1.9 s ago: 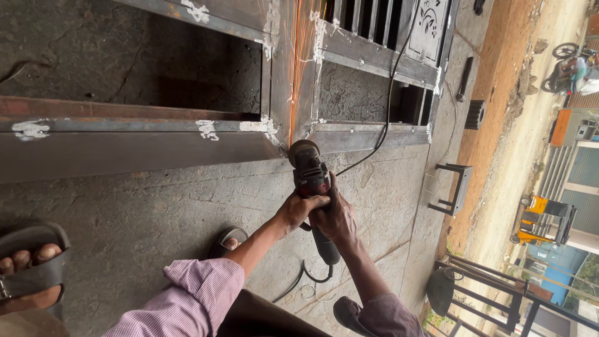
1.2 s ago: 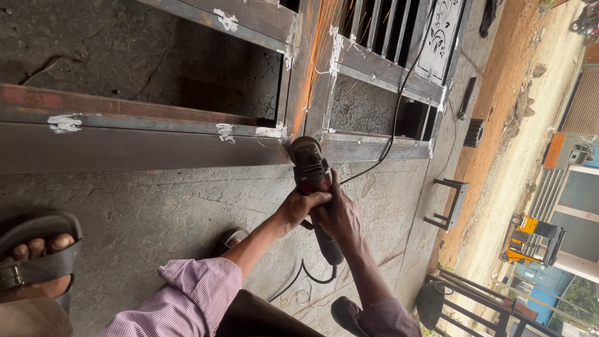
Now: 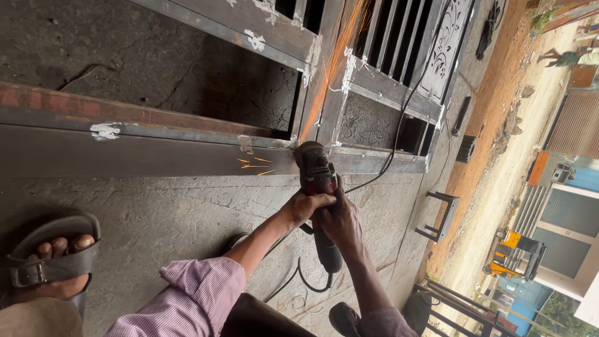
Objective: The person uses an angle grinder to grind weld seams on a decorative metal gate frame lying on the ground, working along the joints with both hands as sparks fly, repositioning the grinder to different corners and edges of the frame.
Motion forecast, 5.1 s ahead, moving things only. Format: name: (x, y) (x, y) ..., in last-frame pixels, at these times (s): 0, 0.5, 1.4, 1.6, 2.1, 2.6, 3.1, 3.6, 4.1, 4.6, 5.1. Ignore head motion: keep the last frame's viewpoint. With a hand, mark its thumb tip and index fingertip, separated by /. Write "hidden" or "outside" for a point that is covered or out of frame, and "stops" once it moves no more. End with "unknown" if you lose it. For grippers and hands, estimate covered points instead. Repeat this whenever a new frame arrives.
red and black angle grinder: (319, 193) (319, 188) (335, 229) (334, 227) (334, 220) (336, 219) (336, 218) (334, 215) (337, 215) (337, 220) (336, 224)
left hand: (331, 197)/(336, 193) (331, 194)/(334, 193) (357, 231)/(321, 226) (353, 227)/(319, 225) (355, 218)/(319, 227) (356, 217)/(321, 225) (358, 214)/(321, 223) (356, 214)/(321, 222) (357, 215)/(324, 224) (356, 218)/(327, 226) (355, 222)/(321, 228)
right hand: (320, 208)/(339, 173) (322, 205)/(340, 170) (346, 230)/(349, 217) (342, 227)/(336, 218) (342, 216)/(333, 212) (345, 213)/(335, 212) (347, 213)/(338, 212) (346, 210)/(336, 210) (346, 212)/(337, 209) (347, 215)/(339, 214) (344, 222)/(337, 216)

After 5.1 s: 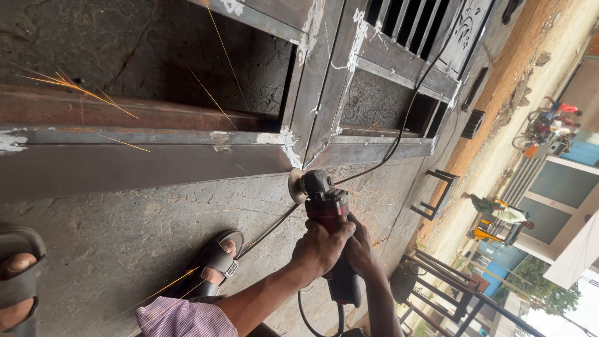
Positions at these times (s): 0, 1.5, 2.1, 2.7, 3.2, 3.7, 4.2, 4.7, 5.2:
red and black angle grinder: (330, 224) (329, 214) (334, 195) (314, 181) (330, 172) (354, 176) (353, 162) (384, 67) (383, 43)
left hand: (352, 226)/(314, 225) (351, 214)/(312, 213) (356, 199)/(341, 198) (335, 189)/(322, 180) (346, 175)/(334, 173) (368, 179)/(361, 179) (371, 163)/(362, 154) (397, 79)/(376, 72) (387, 57)/(375, 58)
right hand: (340, 222)/(333, 213) (339, 213)/(336, 201) (331, 209)/(346, 181) (316, 200)/(339, 165) (335, 192)/(353, 160) (358, 190)/(367, 174) (355, 171)/(364, 147) (382, 77)/(394, 53) (383, 57)/(395, 33)

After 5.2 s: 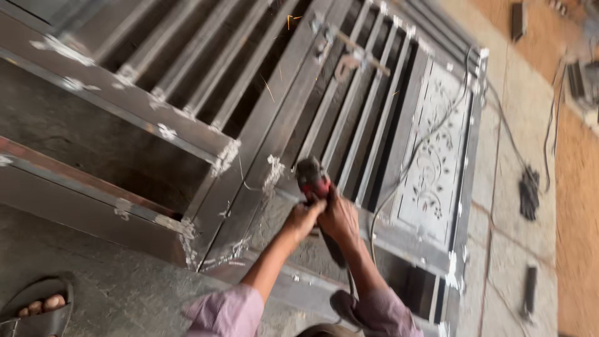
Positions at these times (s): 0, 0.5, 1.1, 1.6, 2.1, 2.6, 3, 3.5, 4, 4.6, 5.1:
red and black angle grinder: (318, 192) (281, 272) (293, 266) (291, 265) (287, 264) (288, 262) (287, 262) (290, 258) (285, 260) (286, 258) (289, 263)
left hand: (323, 202)/(323, 208) (291, 270)/(298, 273) (300, 264)/(309, 267) (300, 267)/(309, 266) (296, 265)/(307, 264) (297, 261)/(309, 263) (296, 263)/(309, 264) (298, 257)/(311, 261) (294, 257)/(309, 263) (294, 259)/(308, 262) (298, 263)/(313, 266)
right hand: (313, 198)/(328, 185) (285, 286)/(290, 258) (289, 282)/(297, 256) (289, 280)/(297, 255) (291, 280)/(301, 268) (292, 277)/(301, 264) (292, 281)/(299, 267) (292, 275)/(302, 258) (288, 280)/(295, 259) (293, 277)/(299, 256) (297, 284)/(300, 256)

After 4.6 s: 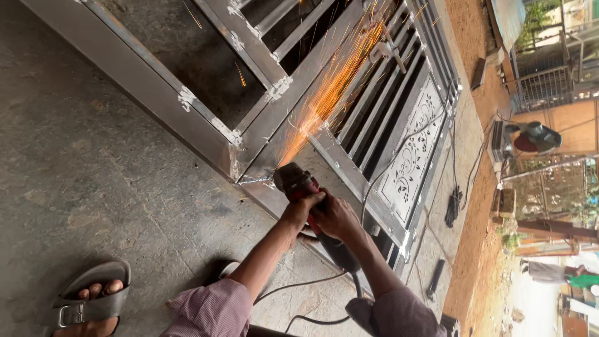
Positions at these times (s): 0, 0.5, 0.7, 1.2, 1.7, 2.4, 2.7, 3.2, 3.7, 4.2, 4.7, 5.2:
left hand: (320, 194)/(319, 204) (324, 198)/(324, 207) (320, 197)/(320, 204) (321, 193)/(323, 200) (322, 192)/(323, 203) (321, 188)/(323, 197) (303, 196)/(310, 203) (307, 200)/(309, 203) (314, 200)/(313, 201) (312, 203)/(312, 203) stops
right hand: (312, 210)/(317, 196) (315, 216)/(317, 196) (309, 215)/(316, 201) (311, 210)/(316, 196) (313, 210)/(316, 194) (310, 212)/(312, 193) (285, 216)/(295, 199) (297, 219)/(308, 191) (303, 217)/(309, 187) (304, 219)/(308, 187) (301, 219)/(306, 188) (297, 221)/(305, 186)

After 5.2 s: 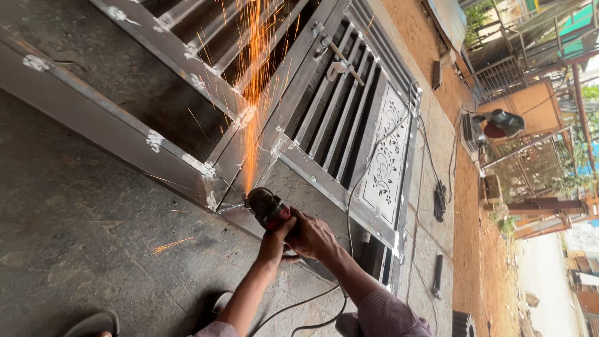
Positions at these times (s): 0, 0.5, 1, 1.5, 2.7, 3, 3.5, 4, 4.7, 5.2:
red and black angle grinder: (280, 220) (282, 213) (280, 216) (283, 205) (284, 213) (283, 211) (280, 209) (280, 212) (286, 210) (288, 220)
left hand: (292, 220)/(293, 221) (292, 214)/(293, 218) (291, 213)/(293, 217) (292, 206)/(294, 214) (295, 211)/(299, 223) (294, 208)/(297, 218) (290, 208)/(294, 219) (294, 210)/(297, 218) (298, 208)/(297, 211) (299, 219)/(299, 217)
right hand: (285, 240)/(287, 205) (286, 229)/(288, 209) (283, 227)/(286, 210) (287, 219)/(292, 206) (287, 227)/(294, 210) (288, 225)/(291, 209) (283, 225)/(288, 208) (290, 225)/(289, 212) (293, 222)/(290, 200) (295, 235)/(291, 208)

